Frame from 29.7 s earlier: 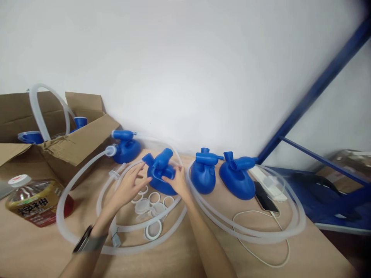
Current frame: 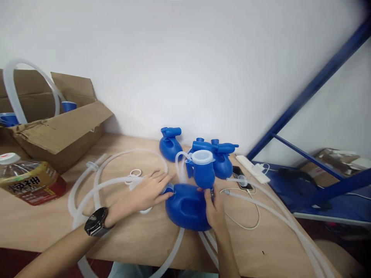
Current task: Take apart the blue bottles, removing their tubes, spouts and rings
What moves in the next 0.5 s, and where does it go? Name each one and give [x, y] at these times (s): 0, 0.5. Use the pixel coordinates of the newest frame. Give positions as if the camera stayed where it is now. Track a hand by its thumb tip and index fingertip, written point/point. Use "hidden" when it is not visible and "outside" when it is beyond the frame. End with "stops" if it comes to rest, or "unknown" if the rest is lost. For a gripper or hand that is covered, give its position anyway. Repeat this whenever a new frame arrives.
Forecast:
left hand: [174, 194]/[175, 176] [177, 172]/[173, 154]
right hand: [207, 187]/[201, 183] [196, 183]/[195, 170]

